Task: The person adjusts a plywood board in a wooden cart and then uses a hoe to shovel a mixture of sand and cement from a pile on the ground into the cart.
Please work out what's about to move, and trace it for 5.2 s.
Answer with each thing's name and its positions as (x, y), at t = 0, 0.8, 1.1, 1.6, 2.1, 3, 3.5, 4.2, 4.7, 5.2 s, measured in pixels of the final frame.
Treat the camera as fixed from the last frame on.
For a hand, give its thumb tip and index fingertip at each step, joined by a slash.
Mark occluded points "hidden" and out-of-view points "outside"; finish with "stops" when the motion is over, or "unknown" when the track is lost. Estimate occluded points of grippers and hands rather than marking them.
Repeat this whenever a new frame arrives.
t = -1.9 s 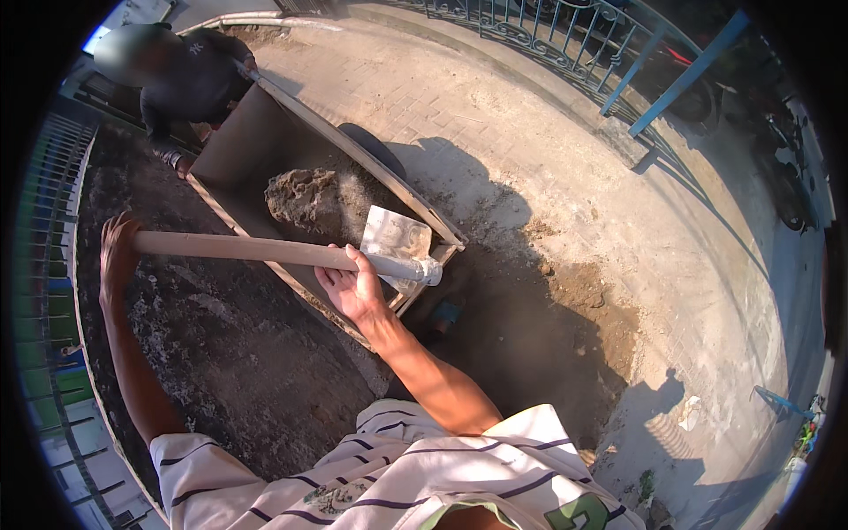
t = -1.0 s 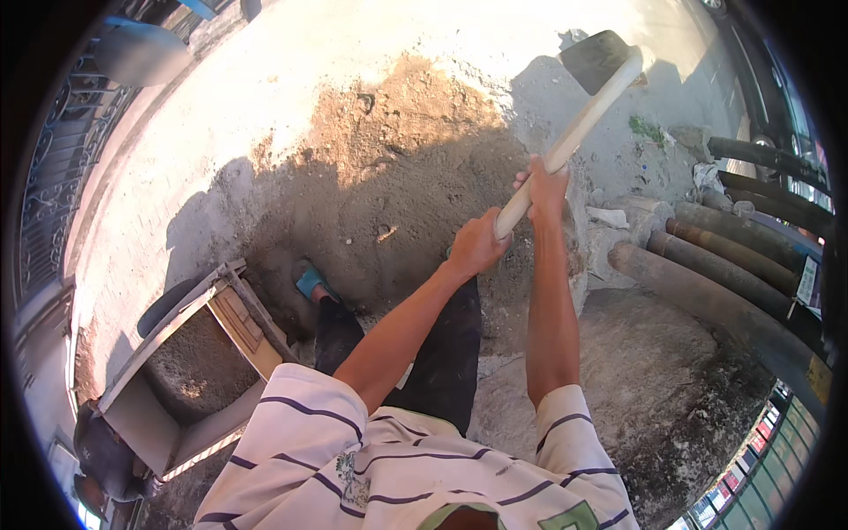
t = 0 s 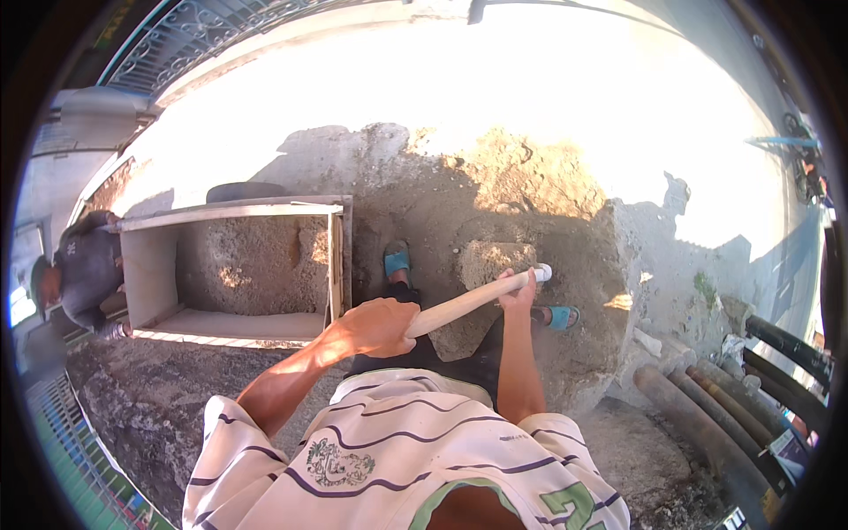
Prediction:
hoe with a wooden handle: (484, 294) (372, 277) (579, 273) (645, 259) (575, 274) (182, 320) (503, 272) (531, 268) (523, 282) (324, 311)
left hand: (404, 345)/(400, 326) (261, 336)/(261, 324) (498, 326)/(496, 320) (598, 288)/(597, 276) (558, 309)/(552, 300) (101, 417)/(93, 404) (390, 325)/(391, 312) (489, 310)/(483, 304) (497, 318)/(486, 316) (195, 384)/(198, 361)
right hand: (519, 271)/(506, 273) (423, 243)/(422, 251) (621, 246)/(617, 248) (605, 257)/(607, 266) (555, 278)/(550, 280) (203, 286)/(207, 294) (550, 238)/(545, 243) (506, 270)/(508, 276) (508, 279)/(501, 282) (398, 264)/(394, 268)

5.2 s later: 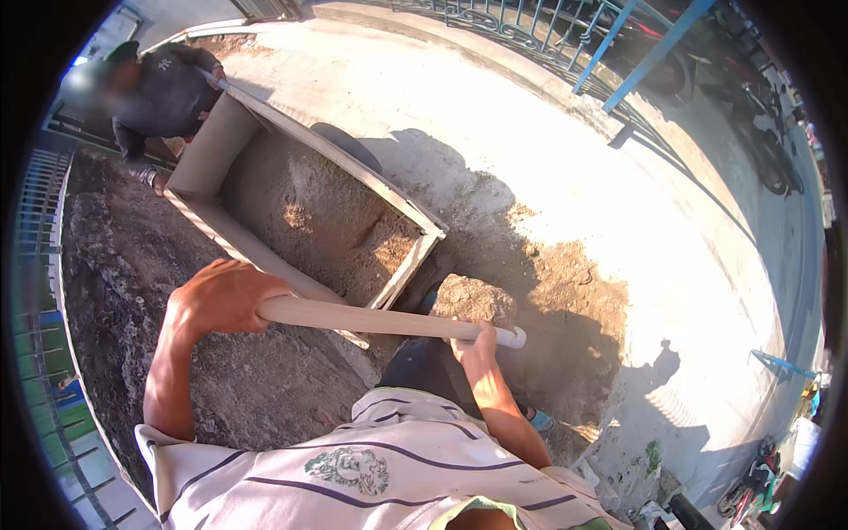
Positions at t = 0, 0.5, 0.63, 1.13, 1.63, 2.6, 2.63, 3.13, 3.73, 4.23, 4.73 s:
hoe with a wooden handle: (417, 326) (343, 274) (440, 311) (639, 431) (596, 419) (506, 371) (503, 366) (367, 332) (593, 380) (538, 367) (536, 373)
left hand: (252, 322)/(269, 299) (195, 286)/(199, 278) (310, 304)/(315, 298) (555, 432)/(554, 423) (577, 433)/(573, 429) (474, 384)/(476, 371) (446, 378)/(454, 365) (203, 342)/(207, 330) (539, 410)/(535, 400) (507, 403)/(502, 398) (514, 402)/(506, 394)
right hand: (475, 315)/(467, 315) (412, 263)/(406, 265) (504, 304)/(498, 307) (654, 425)/(652, 426) (599, 408)/(595, 411) (518, 359)/(516, 361) (507, 355)/(505, 357) (358, 324)/(354, 321) (602, 366)/(601, 367) (531, 356)/(529, 358) (534, 361)/(528, 364)

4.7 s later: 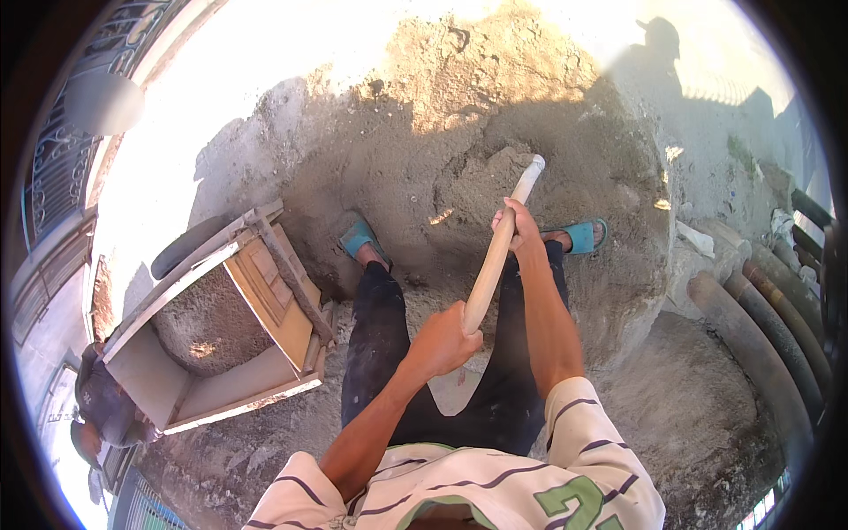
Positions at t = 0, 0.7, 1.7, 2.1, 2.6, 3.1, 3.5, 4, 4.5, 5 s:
hoe with a wooden handle: (506, 228) (188, 435) (493, 130) (483, 190) (482, 226) (241, 408) (261, 405) (516, 165) (473, 233) (487, 261)
left hand: (477, 336)/(464, 325) outside/(177, 528) (467, 211)/(461, 201) (458, 293)/(451, 287) (439, 311)/(430, 298) (185, 504)/(175, 495) (218, 502)/(209, 493) (492, 285)/(478, 271) (476, 326)/(467, 324) (457, 388)/(445, 361)
right hand: (506, 196)/(504, 204) (181, 421)/(186, 420) (488, 101)/(488, 108) (472, 182)/(476, 191) (492, 191)/(491, 198) (274, 357)/(279, 363) (236, 404)/(238, 401) (529, 95)/(529, 100) (464, 200)/(465, 206) (495, 218)/(498, 223)

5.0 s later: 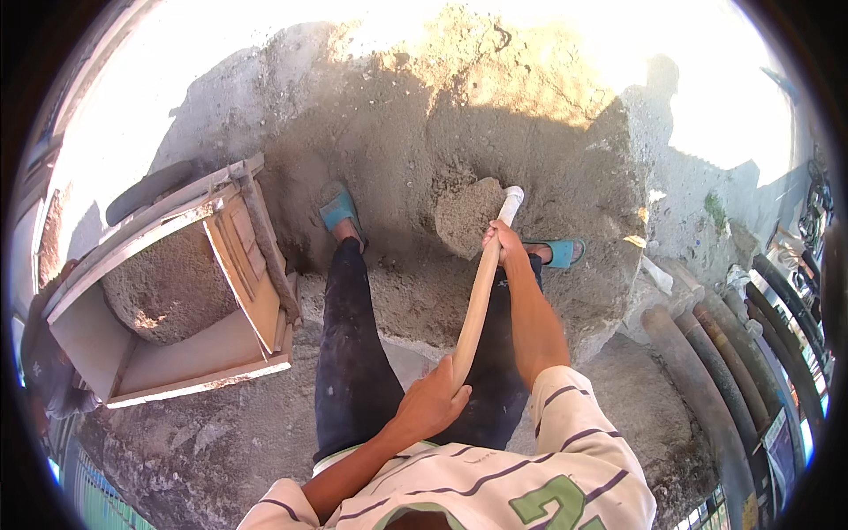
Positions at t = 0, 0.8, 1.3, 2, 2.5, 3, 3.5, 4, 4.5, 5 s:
hoe with a wooden handle: (488, 265) (136, 472) (239, 396) (519, 148) (440, 217) (469, 250) (440, 361) (135, 469) (338, 308) (467, 104)
left hand: (466, 390)/(451, 362) outside (173, 425)/(189, 422) (489, 274)/(479, 261) (455, 317)/(444, 314) (479, 360)/(461, 342) (321, 503)/(318, 464) outside (228, 399)/(235, 397) (424, 202)/(421, 191)
right hand: (489, 220)/(490, 226) (126, 407)/(134, 403) (272, 329)/(277, 325) (519, 90)/(520, 93) (429, 185)/(430, 188) (460, 207)/(463, 211) (497, 248)/(502, 255) (119, 422)/(126, 415) (406, 196)/(410, 202) (479, 62)/(481, 69)

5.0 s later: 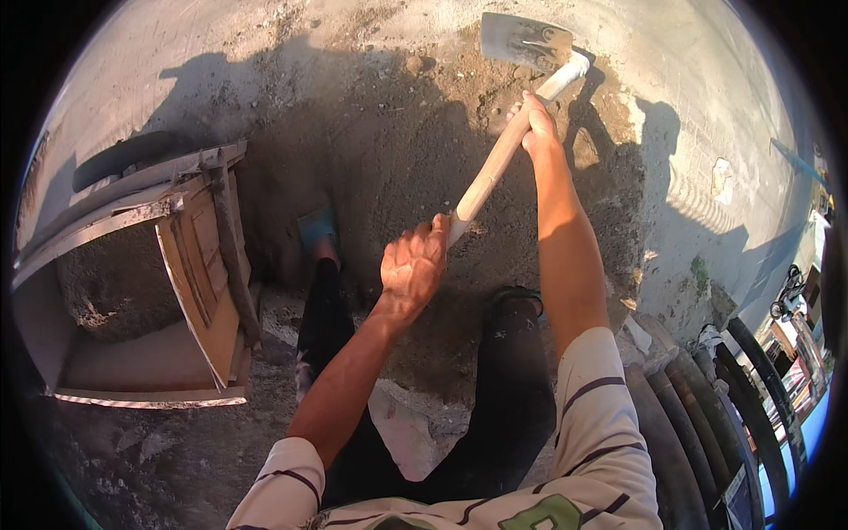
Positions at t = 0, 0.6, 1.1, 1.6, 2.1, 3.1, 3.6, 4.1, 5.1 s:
hoe with a wooden handle: (510, 139) (423, 263) (453, 320) (277, 497) (83, 457) (488, 288) (492, 318) (263, 480) (445, 362)
left hand: (438, 249)/(438, 234) (395, 380)/(389, 366) (419, 438)/(406, 422) outside unknown
right hand: (529, 93)/(527, 101) (420, 228)/(419, 238) (453, 269)/(450, 274) (387, 357)/(386, 365) (80, 432)/(86, 419) (487, 250)/(487, 255) (493, 269)/(495, 275) (386, 309)/(391, 326) (533, 234)/(531, 246)

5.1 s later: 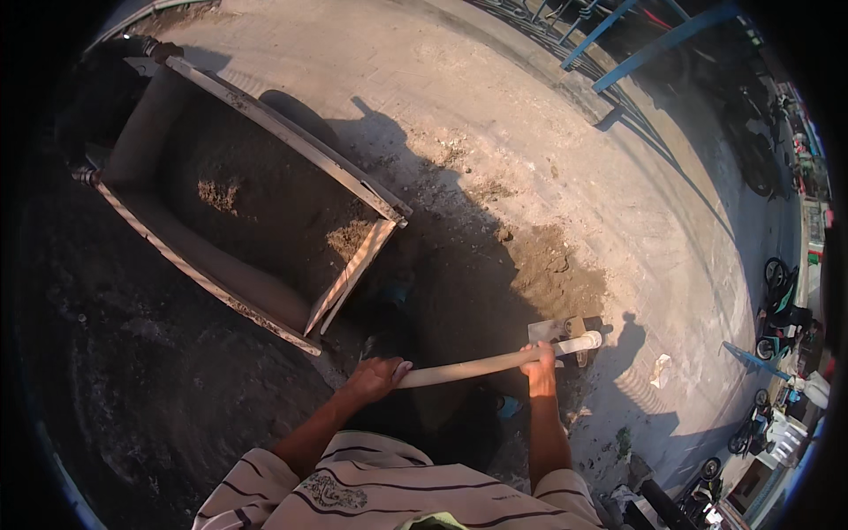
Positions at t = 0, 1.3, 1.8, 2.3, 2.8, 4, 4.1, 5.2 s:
hoe with a wooden handle: (504, 362) (477, 397) (395, 362) (215, 291) (534, 373) (450, 376) (455, 383) (156, 308)
left hand: (411, 374)/(398, 370) (454, 451)/(443, 436) (243, 342)/(249, 334) (72, 320)/(80, 320) (463, 388)/(457, 379) (432, 429)/(423, 422) (439, 437)/(429, 428) (39, 370)/(50, 369)
right hand: (541, 337)/(538, 342) (472, 380)/(471, 382) (471, 335)/(466, 341) (247, 267)/(251, 266) (568, 357)/(567, 360) (444, 359)/(443, 361) (450, 366)/(449, 368) (179, 280)/(184, 276)

